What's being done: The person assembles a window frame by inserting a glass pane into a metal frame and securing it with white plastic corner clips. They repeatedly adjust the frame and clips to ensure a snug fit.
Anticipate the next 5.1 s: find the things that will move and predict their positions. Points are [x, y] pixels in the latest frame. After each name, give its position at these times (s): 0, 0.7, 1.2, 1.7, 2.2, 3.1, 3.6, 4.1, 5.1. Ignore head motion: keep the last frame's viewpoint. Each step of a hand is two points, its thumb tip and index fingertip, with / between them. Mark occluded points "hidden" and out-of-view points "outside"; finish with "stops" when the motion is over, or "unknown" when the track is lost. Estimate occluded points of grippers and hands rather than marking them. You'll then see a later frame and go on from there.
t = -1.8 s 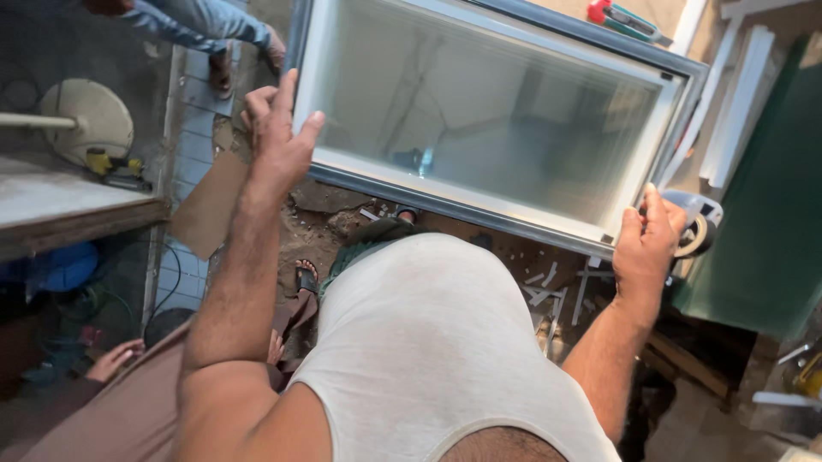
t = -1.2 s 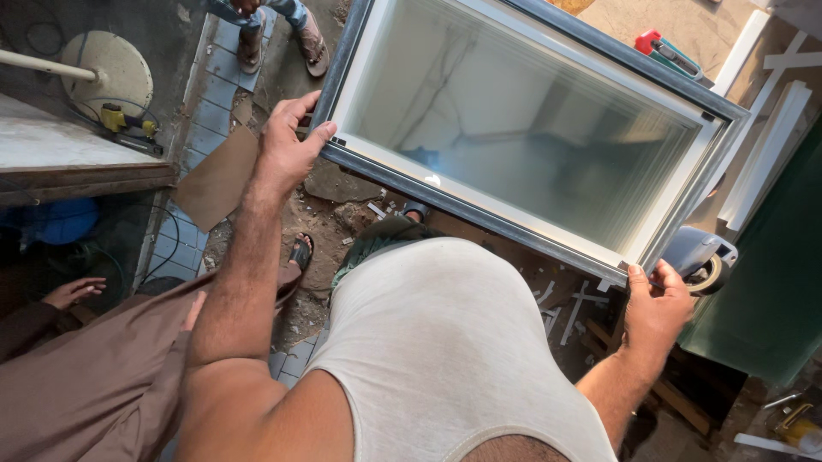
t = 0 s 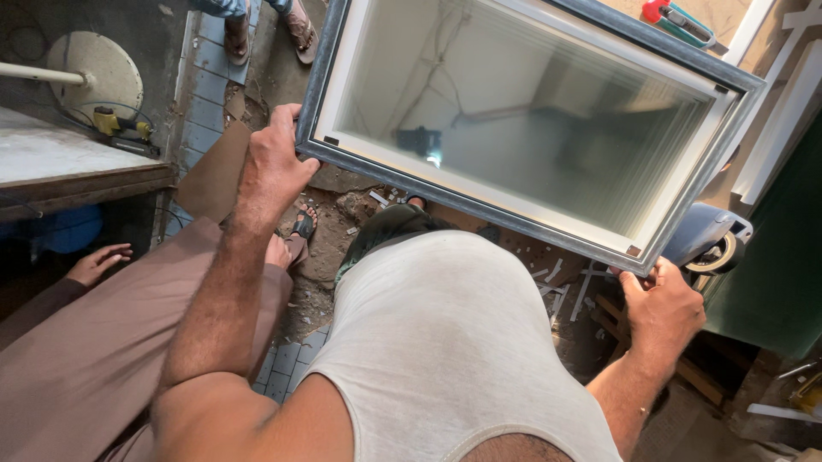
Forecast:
gray rectangular frame with glass pane: [523, 118] [517, 108] [496, 105] [513, 110] stops
long white strip: [771, 83] [771, 83] [771, 83] [771, 83] [771, 83] [782, 145] [495, 171] [475, 193] [480, 196]
left hand: [315, 154]/[301, 109] [340, 143]/[326, 119] [295, 70]/[339, 90] [257, 104]/[309, 92] [301, 214]/[330, 199] [388, 151]/[389, 155] [503, 231]/[499, 217] [347, 134]/[334, 113] outside
right hand: [622, 271]/[651, 261] [650, 242]/[635, 252] [662, 247]/[629, 254] [683, 247]/[641, 236] [635, 256]/[635, 254] [692, 263]/[699, 268] [641, 277]/[652, 270] [617, 229]/[644, 227] [636, 255]/[639, 256]

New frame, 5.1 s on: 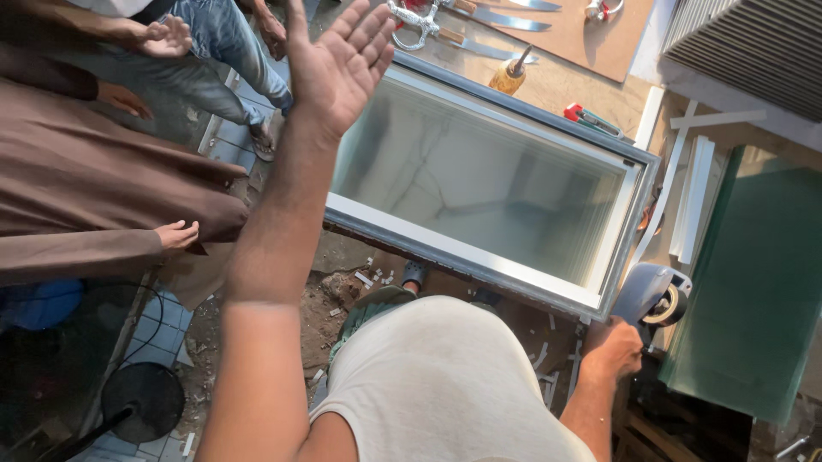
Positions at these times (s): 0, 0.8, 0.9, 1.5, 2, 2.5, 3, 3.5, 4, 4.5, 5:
long white strip: hidden [646, 207] [663, 198] [498, 225] [597, 186] [660, 242] [650, 235] [660, 247] [498, 179] [495, 126] [500, 117]
long white strip: hidden hidden hidden [519, 219] [619, 187] [688, 243] [679, 241] [682, 214] stops
left hand: outside [380, 33]/[414, 34] [449, 88]/[456, 75] [434, 192]/[438, 174] [434, 145]/[434, 89] [449, 204]/[464, 163] [467, 223]/[484, 187] [563, 273]/[570, 252] [470, 120]/[480, 114] [366, 68]/[362, 62] [365, 64]/[373, 46]
right hand: [606, 313]/[610, 314] [628, 323]/[638, 330] [664, 315]/[668, 312] [692, 282]/[698, 278] [709, 314]/[707, 312] [676, 337]/[678, 338] [660, 316]/[659, 316] [662, 321]/[658, 319] [623, 292]/[613, 293] [645, 191]/[650, 187] [649, 186]/[651, 165]

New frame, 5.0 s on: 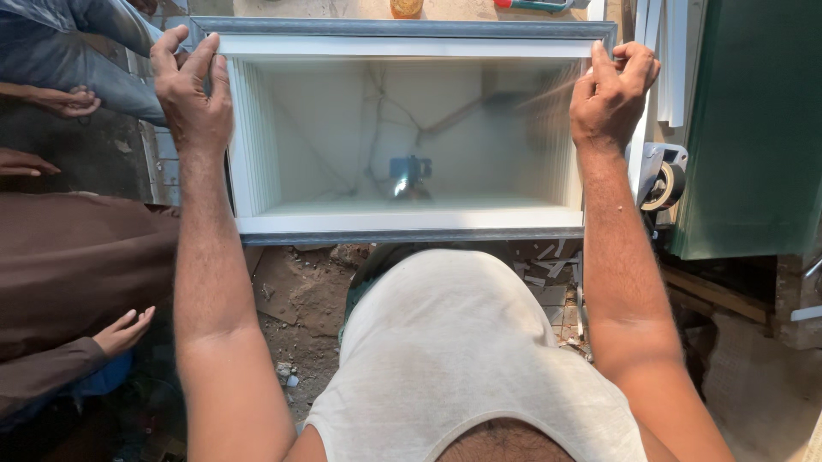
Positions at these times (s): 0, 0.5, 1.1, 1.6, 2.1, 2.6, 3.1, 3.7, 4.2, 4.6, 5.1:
short white strip: hidden hidden hidden [682, 27] [697, 72] [588, 135] stops
piece of black tape: hidden hidden hidden hidden hidden hidden hidden hidden [651, 231] [645, 241] [597, 197]
left hand: [218, 56]/[215, 29] [218, 51]/[212, 31] [231, 121]/[182, 92] [223, 237]/[186, 224] [442, 163]/[428, 139] [563, 170]/[573, 140] [566, 180]/[573, 141] [563, 180]/[577, 142] [554, 205]/[578, 148] stops
right hand: [602, 66]/[597, 39] [584, 56]/[594, 29] [667, 27]/[666, 38] [669, 86]/[688, 84] [655, 136]/[644, 145] [578, 188]/[590, 183] [654, 189]/[671, 190] [650, 209]/[642, 217] [653, 227]/[645, 234] [635, 245]/[637, 251] [575, 213]/[605, 198]

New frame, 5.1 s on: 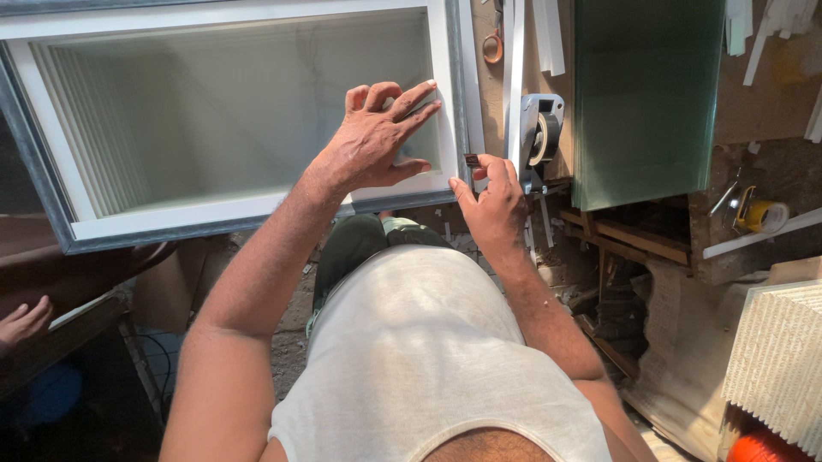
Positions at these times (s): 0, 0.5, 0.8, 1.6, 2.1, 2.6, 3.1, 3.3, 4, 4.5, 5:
piece of black tape: [471, 160] [472, 182] [452, 185] stops
piece of black tape: hidden hidden hidden hidden hidden [539, 185] [543, 201] [529, 179] [460, 31] outside outside
left hand: [425, 176]/[435, 106] [425, 183]/[438, 106] [427, 184]/[437, 106] [426, 183]/[437, 107] [425, 184]/[436, 110] [430, 183]/[444, 109] [448, 167]/[448, 90] [486, 166]/[488, 111] [439, 29]/[436, 25] [437, 14]/outside [439, 16]/outside
right hand: [451, 180]/[479, 160] [474, 186]/[472, 181] [455, 184]/[471, 166] [444, 191]/[468, 182] [538, 165]/[543, 170] [545, 185]/[535, 195] [540, 216]/[547, 218] [521, 182]/[533, 172] [461, 24]/[460, 21] outside outside

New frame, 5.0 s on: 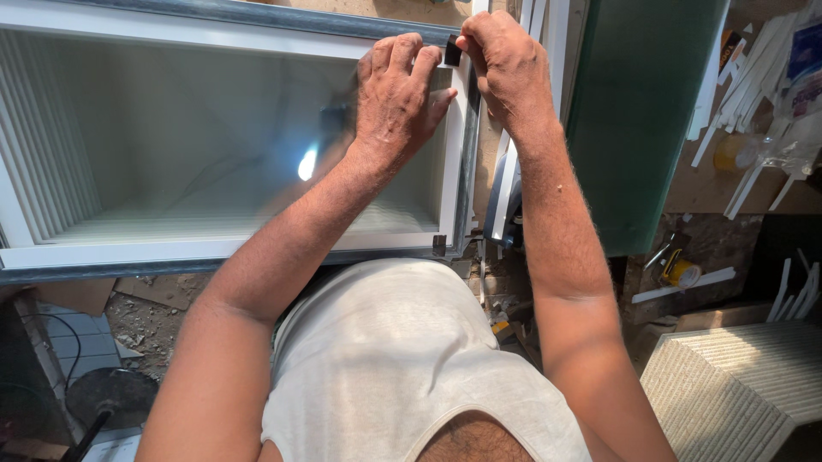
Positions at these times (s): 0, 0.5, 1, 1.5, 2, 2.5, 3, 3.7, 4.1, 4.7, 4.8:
short white strip: hidden hidden [560, 56] [586, 64] [490, 180] [362, 200] [220, 216] outside outside outside outside
piece of black tape: hidden hidden hidden hidden hidden hidden [512, 245] [417, 300] [334, 317] [88, 313] [57, 294]
left hand: [456, 92]/[437, 49] [456, 92]/[458, 52] [460, 90]/[470, 33] [452, 93]/[461, 19] [510, 203]/[520, 180] [361, 192]/[380, 189] [214, 220]/[193, 190] outside outside outside outside
right hand: [460, 38]/[466, 37] [470, 30]/[484, 16] [547, 100]/[562, 109] [577, 112]/[588, 118] [510, 245]/[500, 245] [527, 237]/[519, 243] [514, 250]/[509, 255] [405, 294]/[420, 303] [304, 332]/[316, 346] [11, 331]/[15, 325] outside

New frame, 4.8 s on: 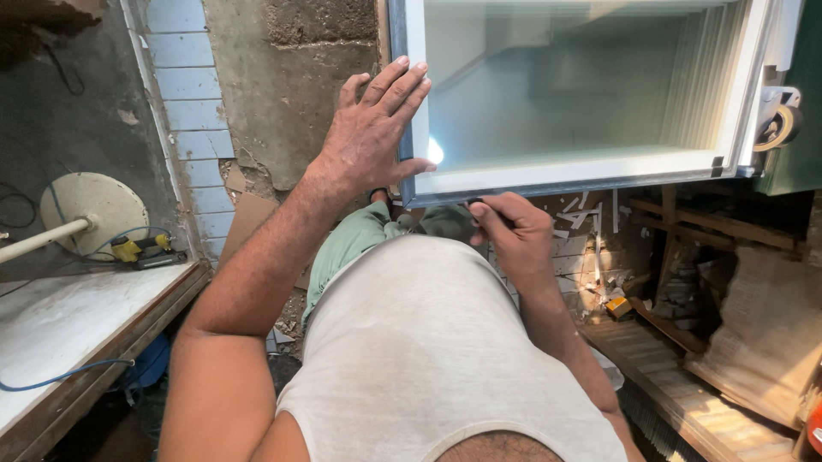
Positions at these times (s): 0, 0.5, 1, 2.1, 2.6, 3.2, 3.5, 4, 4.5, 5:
short white strip: [419, 87] [419, 87] [418, 86] [418, 82] [426, 85] [441, 86] stops
piece of black tape: [473, 204] [433, 193] [435, 197] [427, 180] [434, 188] [449, 189] stops
piece of black tape: hidden hidden hidden hidden hidden hidden hidden [794, 168] [760, 190] [676, 121]
left hand: [427, 169]/[421, 86] [429, 171]/[421, 84] [428, 171]/[421, 85] [425, 169]/[423, 81] [442, 171]/[428, 72] [494, 142]/[447, 106] [467, 177]/[441, 143] [420, 201]/[413, 172] [396, 171]/[391, 160] [674, 133]/[669, 105]
right hand: [478, 208]/[472, 204] [439, 187]/[448, 172] [439, 194]/[449, 185] [423, 183]/[438, 169] [452, 204]/[456, 191] outside [802, 156]/[787, 161] [795, 168]/[784, 172] [764, 193]/[768, 205] [661, 137]/[673, 116]

